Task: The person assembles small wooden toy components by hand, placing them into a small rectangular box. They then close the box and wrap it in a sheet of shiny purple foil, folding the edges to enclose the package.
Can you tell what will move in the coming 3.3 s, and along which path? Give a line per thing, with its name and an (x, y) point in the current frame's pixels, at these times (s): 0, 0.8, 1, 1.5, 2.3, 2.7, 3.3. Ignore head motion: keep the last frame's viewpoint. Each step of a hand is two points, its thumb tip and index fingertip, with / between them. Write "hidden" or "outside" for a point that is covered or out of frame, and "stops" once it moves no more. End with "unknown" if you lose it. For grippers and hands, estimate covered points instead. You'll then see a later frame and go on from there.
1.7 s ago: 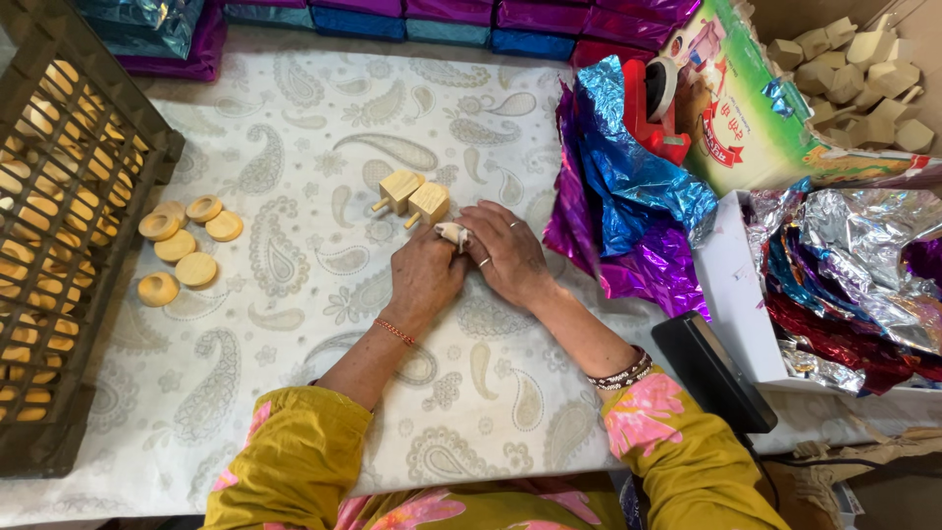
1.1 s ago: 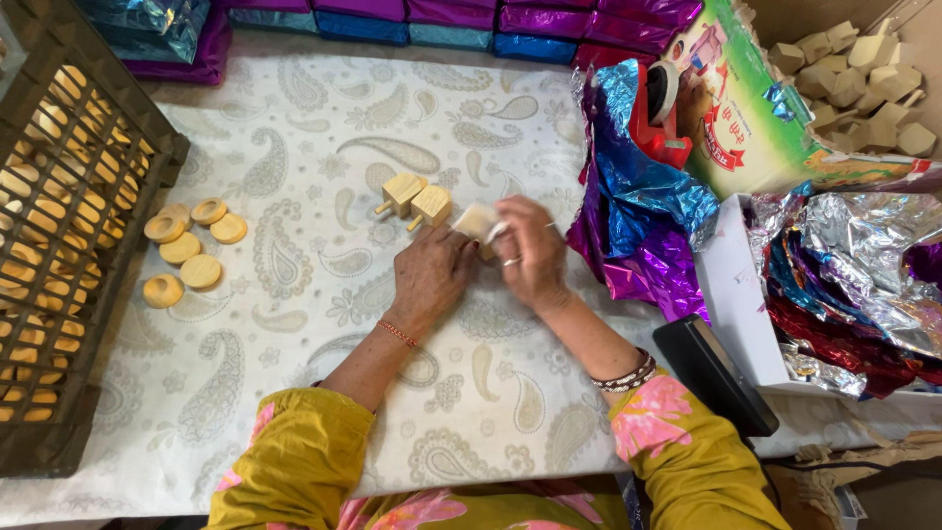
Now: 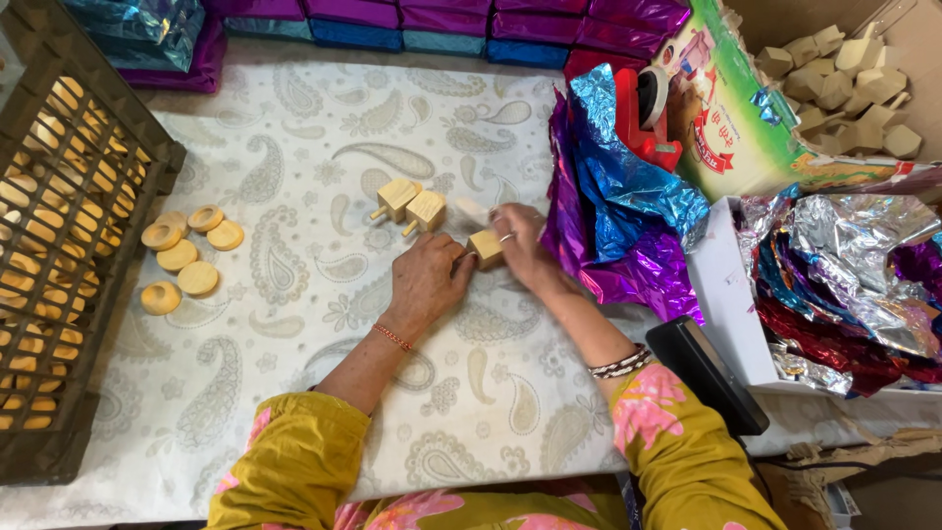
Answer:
sandpaper piece with white rag: (475, 212) (488, 204) (468, 220) (489, 197) (450, 230) (475, 218) (513, 218)
right hand: (494, 219)/(493, 215) (511, 213)/(512, 213) (490, 230)/(488, 214) (510, 215)/(507, 204) (477, 234)/(476, 233) (502, 226)/(499, 220) (514, 223)/(512, 210)

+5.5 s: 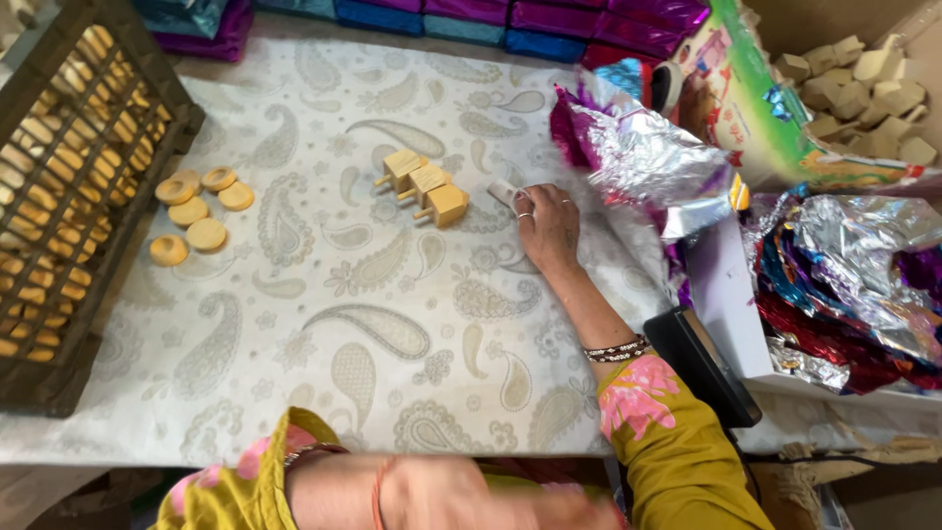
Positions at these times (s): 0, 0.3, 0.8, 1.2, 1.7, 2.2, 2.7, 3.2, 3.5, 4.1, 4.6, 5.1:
small white cardboard tray: hidden hidden hidden hidden hidden hidden hidden (834, 526) outside (880, 519) stops
left hand: (576, 509)/(611, 510) (524, 278)/(523, 250) (504, 289)/(510, 261) (500, 284)/(507, 260) stops
right hand: (521, 199)/(525, 196) (528, 193)/(531, 191) (526, 203)/(535, 179) (524, 230)/(531, 210) outside outside/(913, 520) (768, 526)/(774, 489) outside outside (705, 523)/(735, 520) (663, 519)/(680, 506) outside

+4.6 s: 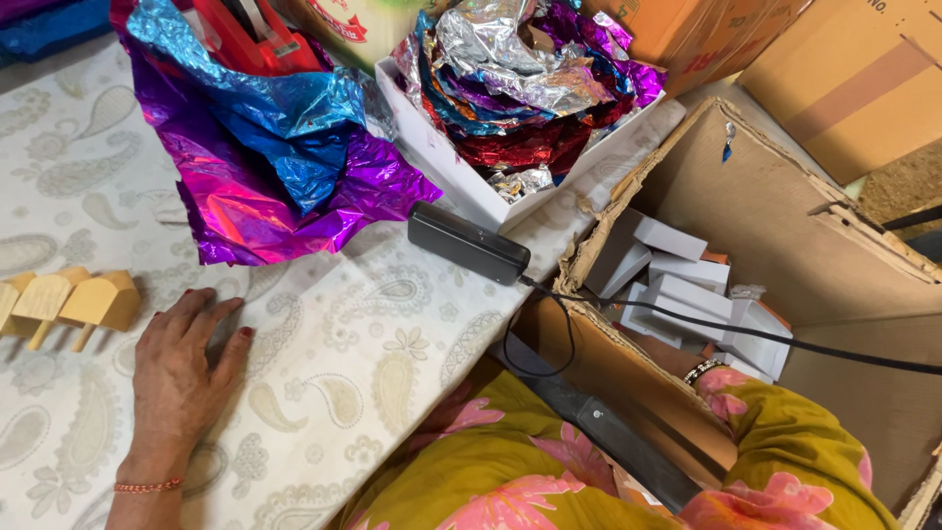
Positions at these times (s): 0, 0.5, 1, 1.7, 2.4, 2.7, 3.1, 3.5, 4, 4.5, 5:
white cardboard tray: hidden (694, 301) (667, 262) (639, 253) hidden hidden hidden hidden hidden hidden hidden
white cardboard tray: hidden hidden hidden hidden (747, 336) (747, 336) (747, 336) (744, 339) (747, 264) (639, 258) (639, 258)
right hand: (566, 348)/(571, 327) (641, 373)/(640, 358) (654, 262)/(654, 242) (739, 281)/(758, 280) (685, 344)/(701, 346) (697, 360)/(716, 365) (703, 361)/(724, 367) (691, 360)/(710, 366) (724, 284)/(730, 281) (705, 355)/(712, 363) (690, 362)/(695, 364)

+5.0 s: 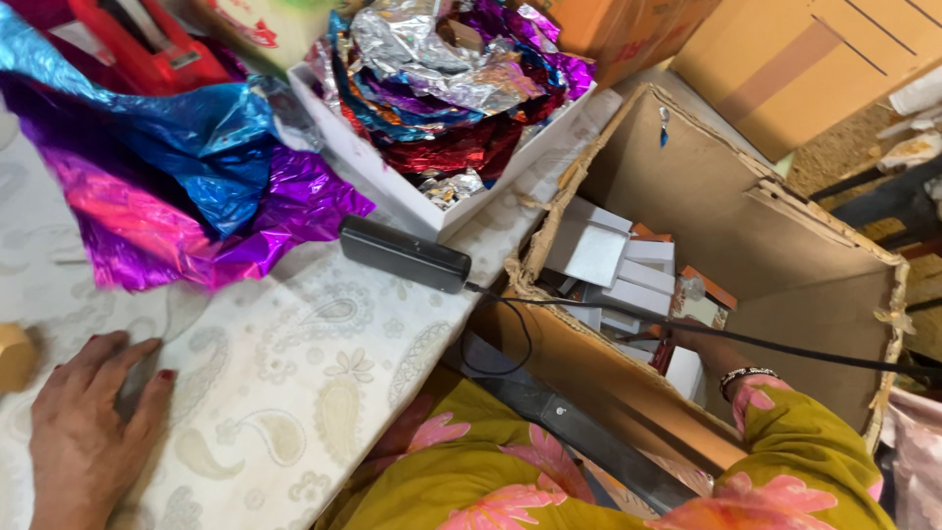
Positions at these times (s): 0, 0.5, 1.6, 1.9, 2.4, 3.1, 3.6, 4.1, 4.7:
shallow white cardboard tray: hidden hidden hidden hidden hidden hidden hidden (643, 279) (632, 250)
right hand: (652, 337)/(657, 339) (613, 366)/(626, 357) (613, 392)/(596, 358) (665, 327)/(650, 298) (642, 325)/(648, 330) (567, 343)/(577, 342) (585, 331)/(580, 327) (682, 256)/(666, 242) (652, 270)/(661, 246)

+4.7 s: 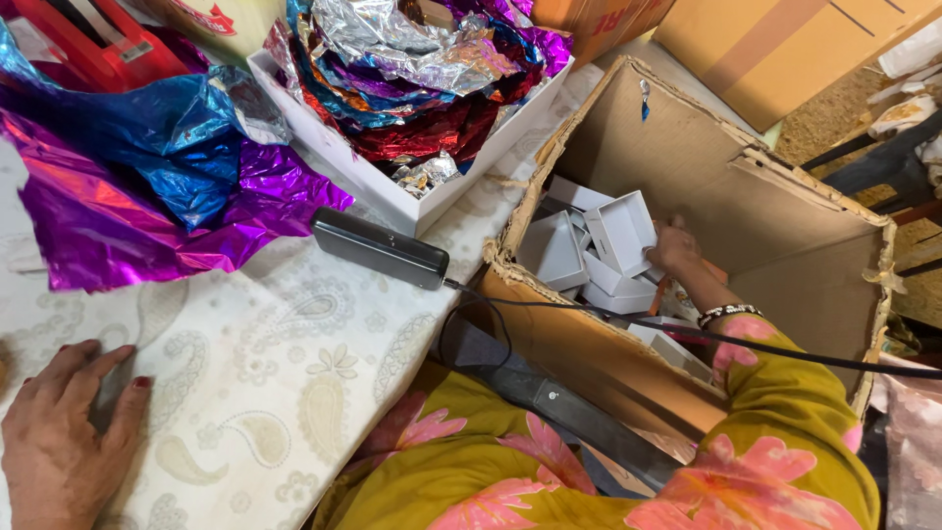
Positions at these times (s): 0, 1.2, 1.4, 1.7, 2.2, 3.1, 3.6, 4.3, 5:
white rectangular box: hidden hidden hidden (597, 398) (53, 345) (99, 244) (137, 341) (99, 380) (99, 380)
orange and red box lid: hidden hidden hidden (555, 430) outside (7, 376) outside outside outside
left hand: (141, 381)/(119, 361) (142, 387)/(123, 360) (112, 398)/(84, 369) (53, 424)/(12, 395) outside outside outside outside outside

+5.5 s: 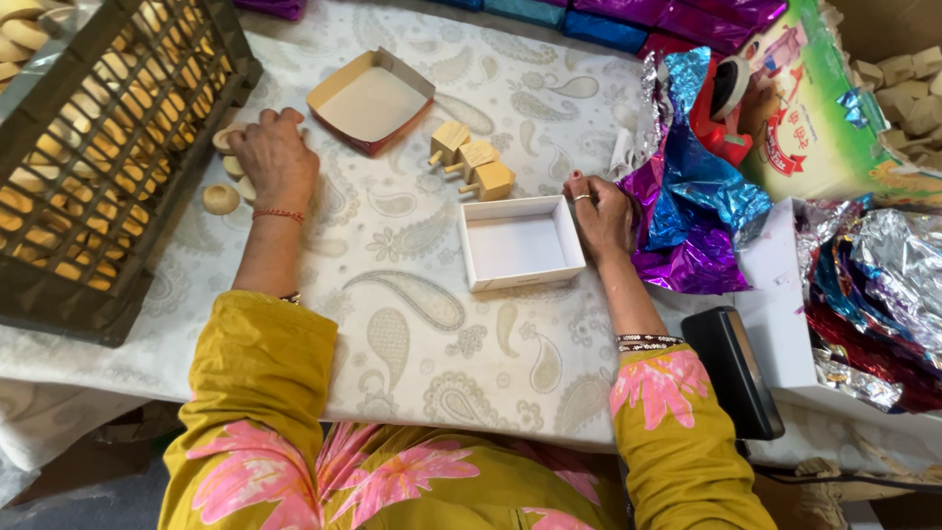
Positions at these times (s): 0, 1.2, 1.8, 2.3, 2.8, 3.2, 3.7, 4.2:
round wooden disc: (273, 149) (273, 149) (295, 153) (306, 155) (472, 199) (493, 218) (514, 236) (514, 236)
left hand: (301, 137)/(301, 120) (530, 243)/(530, 239) (347, 128)/(335, 115) (306, 167)/(300, 146) (464, 210)/(454, 194) (515, 242)/(521, 231) (485, 196)/(475, 188) (252, 153)/(243, 134)

